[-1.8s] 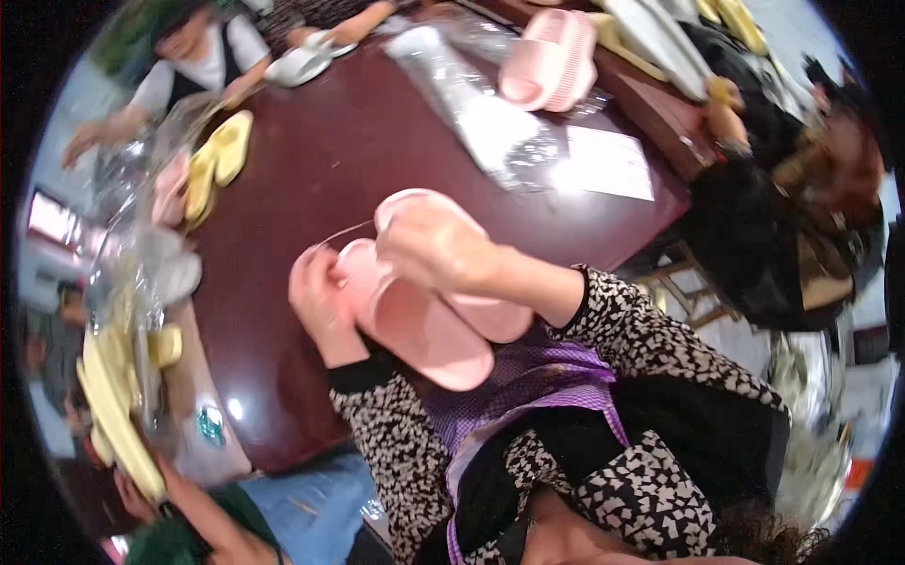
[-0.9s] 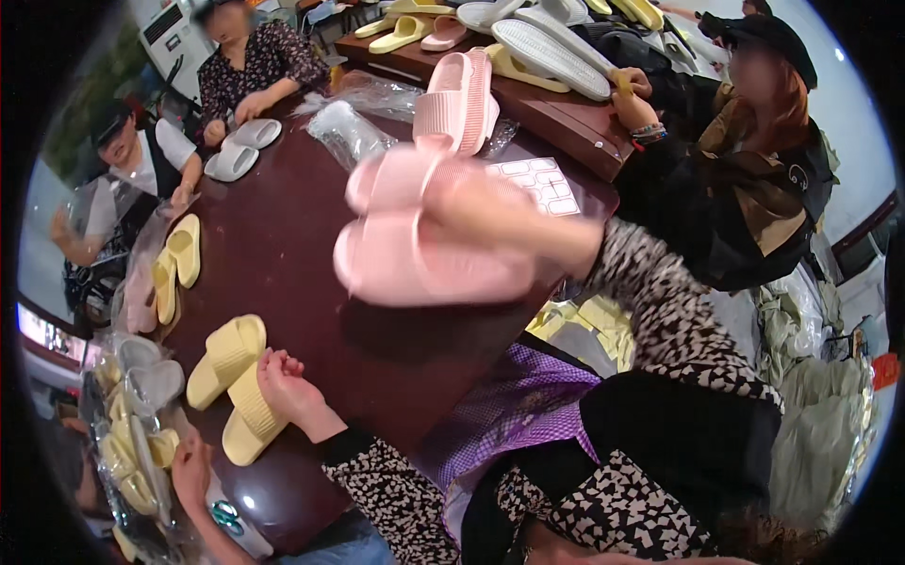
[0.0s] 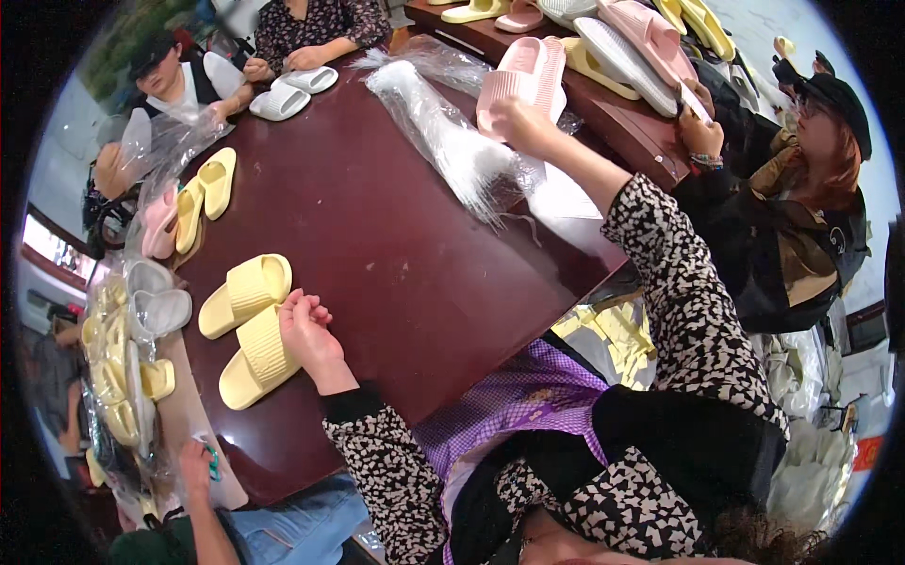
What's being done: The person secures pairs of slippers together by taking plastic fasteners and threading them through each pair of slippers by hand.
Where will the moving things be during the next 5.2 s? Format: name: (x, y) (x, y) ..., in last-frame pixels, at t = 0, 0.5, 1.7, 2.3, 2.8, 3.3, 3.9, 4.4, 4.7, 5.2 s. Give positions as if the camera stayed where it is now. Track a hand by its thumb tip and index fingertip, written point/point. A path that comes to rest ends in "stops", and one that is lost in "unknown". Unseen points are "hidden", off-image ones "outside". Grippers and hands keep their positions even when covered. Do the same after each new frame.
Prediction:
pink slipper: (511, 85) (510, 89) outside (613, 17) (513, 47) (499, 54) outside outside outside outside
pink slipper: (547, 79) (549, 97) (469, 110) (560, 11) (463, 37) (453, 46) (487, 8) (539, 18) (539, 28) (539, 28)
left hand: (302, 297)/(299, 290) (311, 295)/(306, 289) (306, 300)/(303, 293) (320, 294)/(316, 286) (318, 292)/(315, 286) (318, 297)/(316, 291) (314, 303)/(314, 299) (313, 305)/(313, 301) (315, 299)/(315, 294) (313, 293)/(316, 287)
right hand: (493, 134)/(493, 124) (519, 107)/(527, 88) outside (583, 28)/(585, 15) (529, 57)/(535, 36) (535, 26)/(518, 1) outside outside (604, 12)/(614, 4) (515, 157)/(507, 147)

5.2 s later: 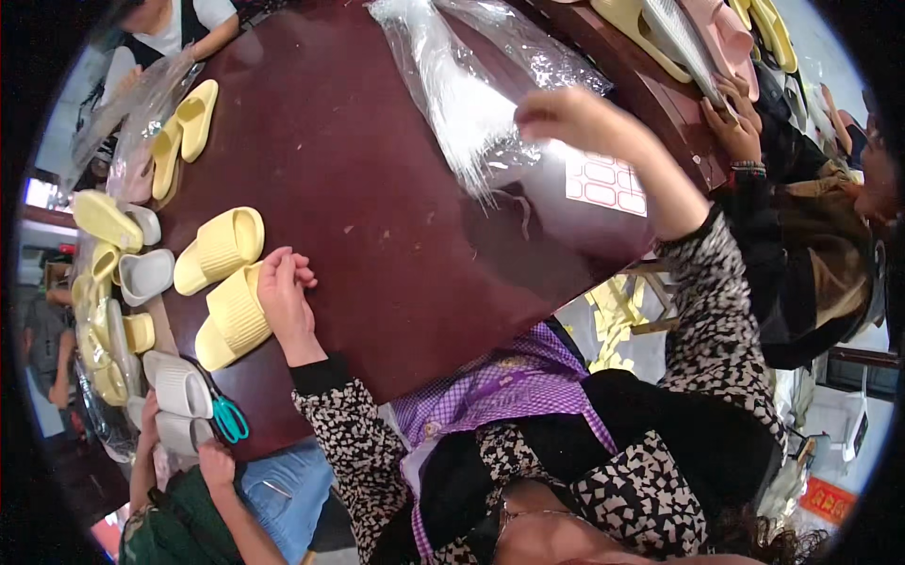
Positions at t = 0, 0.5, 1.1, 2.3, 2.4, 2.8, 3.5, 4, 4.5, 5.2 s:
yellow slipper: (219, 250) (219, 250) (223, 242) (244, 217) stops
yellow slipper: (238, 316) (238, 316) (249, 288) (284, 170) stops
thin plastic fastener: hidden hidden hidden hidden hidden (440, 156) (503, 258) (394, 234) (388, 283) (349, 173)
left hand: (289, 252)/(292, 244) (287, 258)/(288, 250) (227, 265)/(213, 246) (422, 189)/(425, 157) (420, 188)/(422, 156) (412, 197)/(412, 158) (450, 216)/(458, 200) (334, 243)/(346, 230) (331, 249)/(346, 243) (295, 274)/(300, 261)
right hand: (533, 125)/(527, 110) (487, 170)/(484, 157) (504, 159)/(499, 148) (443, 124)/(443, 109) (442, 119)/(444, 104) (465, 150)/(470, 129) (572, 309)/(568, 300) (438, 98)/(411, 78) (385, 184)/(347, 171) (377, 152)/(361, 143)

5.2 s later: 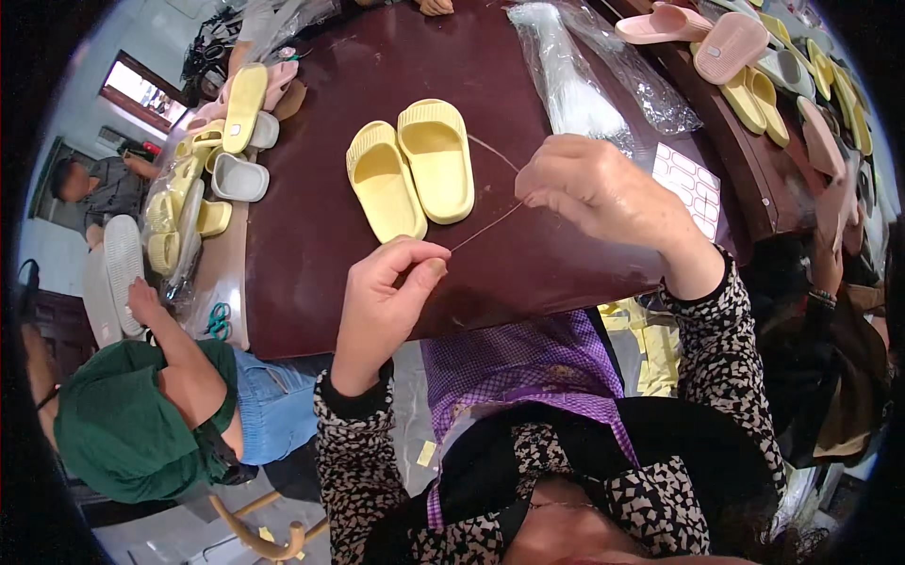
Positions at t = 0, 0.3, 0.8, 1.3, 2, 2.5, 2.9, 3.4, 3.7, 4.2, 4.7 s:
thin plastic fastener: (512, 209) (498, 211) (452, 226) (417, 168) (413, 166) (415, 166) (413, 168) (408, 159) (417, 155) (367, 88) (326, 142)
left hand: (440, 264)/(446, 256) (417, 264)/(417, 251) (411, 256)/(409, 249) (400, 186)/(399, 185) (423, 211)/(422, 212) (406, 197)/(408, 195) (408, 200)/(410, 198) (382, 167)/(383, 172) (385, 168)/(384, 173) (384, 167)/(383, 169) (380, 172)/(378, 168)
right hand: (538, 203)/(530, 192) (526, 201)/(518, 192) (483, 200)/(479, 196) (445, 157)/(445, 157) (436, 157)/(444, 154) (435, 157)/(444, 155) (440, 155)/(442, 156) (430, 128)/(427, 122) (445, 93)/(456, 93) (383, 95)/(388, 94) (339, 140)/(345, 145)

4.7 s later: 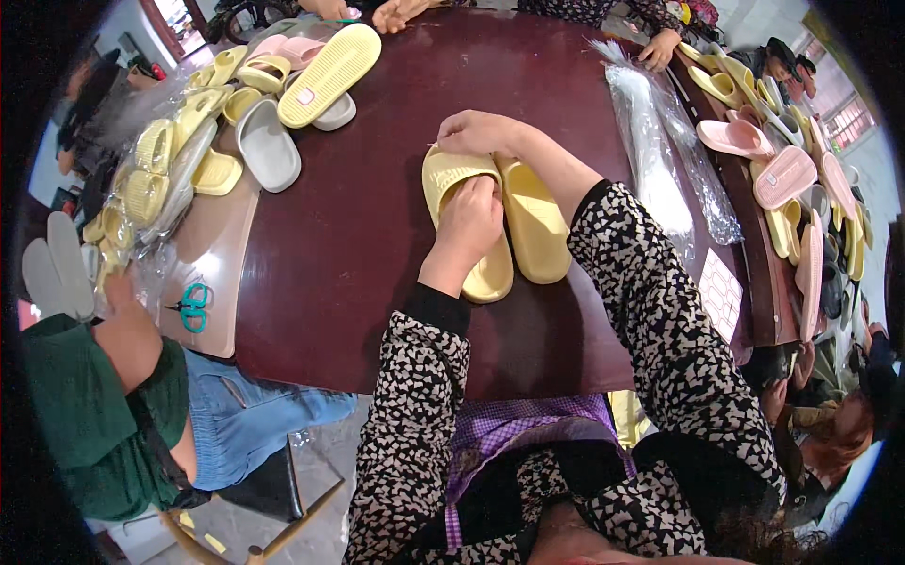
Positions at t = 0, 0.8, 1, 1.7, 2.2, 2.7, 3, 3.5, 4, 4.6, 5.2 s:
yellow slipper: (465, 219) (505, 254) (513, 302) (539, 321) (535, 317) (533, 317) (532, 318) (530, 317) (523, 320) (530, 323) (530, 326)
yellow slipper: (534, 215) (574, 268) (585, 294) (607, 311) (604, 305) (607, 305) (608, 305) (608, 301) (605, 304) (615, 297) (619, 301)
thin plastic fastener: (434, 144) (514, 148) (511, 188) (547, 225) (544, 212) (546, 210) (545, 211) (545, 207) (544, 215) (547, 220) (545, 232)
left hand: (493, 198)/(491, 193) (508, 199)/(509, 185) (491, 189)/(495, 182) (532, 207)/(535, 203) (540, 210)/(542, 208) (542, 210)/(542, 208) (540, 212)/(540, 210) (534, 211)/(537, 212) (537, 218)/(539, 219) (533, 224)/(537, 221) (535, 235)/(537, 233)
right hand: (444, 146)/(445, 151) (509, 160)/(507, 163) (514, 208)/(514, 211) (557, 231)/(553, 230) (557, 220)/(556, 222) (554, 218)/(554, 221) (553, 218)/(552, 221) (551, 214)/(549, 217) (554, 218)/(552, 212) (556, 223)/(559, 217) (552, 230)/(558, 225)

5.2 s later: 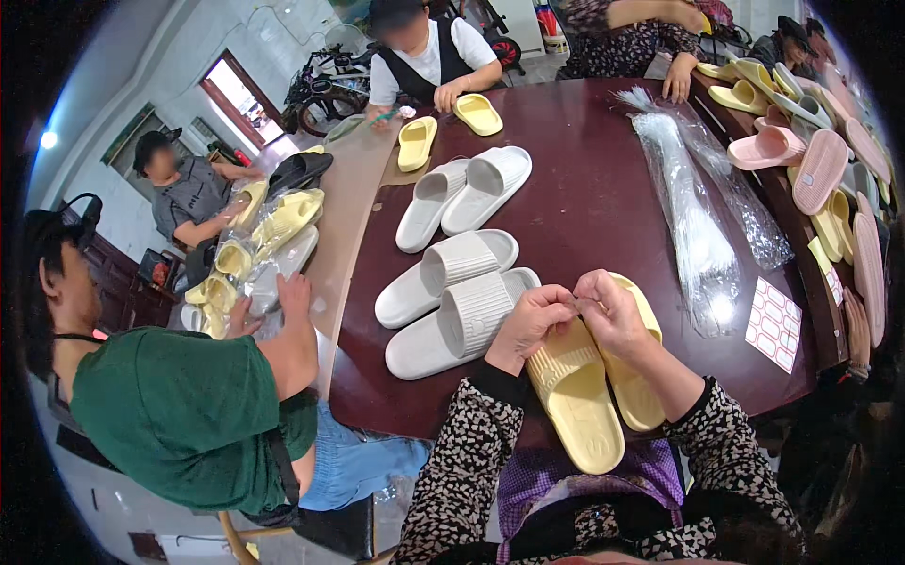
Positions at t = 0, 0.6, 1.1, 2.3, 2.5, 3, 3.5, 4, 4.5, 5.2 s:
yellow slipper: (573, 388) (574, 383) (575, 378) (858, 159) (776, 183) stops
yellow slipper: (631, 356) (619, 356) (629, 353) (832, 250) (850, 236) (850, 236) (850, 236) (850, 236) (850, 236) hidden
light grey slipper: (447, 275) (447, 275) (447, 275) (461, 279) (467, 286) (517, 309) (549, 316) stops
light grey slipper: (461, 323) (461, 323) (461, 323) (490, 321) (502, 328) (574, 312) (609, 315) stops
thin plastic fastener: (577, 304) (564, 280) (568, 291) hidden hidden hidden hidden hidden hidden hidden
thin plastic fastener: hidden hidden hidden hidden hidden hidden hidden hidden (703, 316) (710, 340)
left hand: (571, 308)/(573, 305) (547, 281)/(551, 281) (448, 298)/(446, 283) (459, 294)/(459, 283) (472, 301)/(467, 296) (536, 284)/(521, 288) (548, 299)/(543, 285) (575, 346)/(572, 328) (623, 364)/(623, 350) (690, 344)/(693, 337)
right hand: (582, 301)/(585, 296) (621, 289)/(618, 284) (617, 362)/(631, 346) (866, 149)/(867, 146) (836, 198)/(837, 191) (763, 259)/(761, 247) (740, 287)/(738, 277) (710, 295)/(713, 285) (720, 319)/(719, 312) (716, 367)/(711, 360)

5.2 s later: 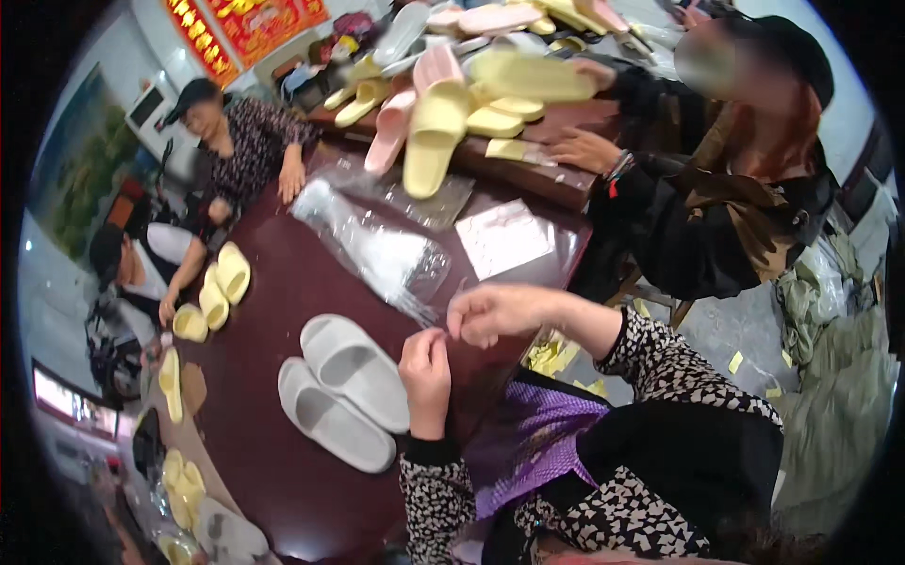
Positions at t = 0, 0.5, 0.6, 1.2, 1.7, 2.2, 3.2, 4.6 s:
thin plastic fastener: (447, 319) (433, 351) (446, 364) (440, 493) (402, 432) (372, 374) (396, 388) (351, 391)
left hand: (440, 338)/(437, 330) (442, 368)/(444, 365) (452, 382)/(455, 379) (421, 497)/(423, 495) (363, 417)/(368, 416) (378, 408)/(385, 406) (391, 474)/(387, 468) (333, 413)/(331, 409)
right hand: (467, 333)/(458, 333) (414, 274)/(388, 265) (413, 270)/(387, 260) (412, 256)/(388, 248) (358, 411)/(346, 410) (359, 341)/(361, 350) (372, 293)/(373, 300) (378, 364)/(373, 361)

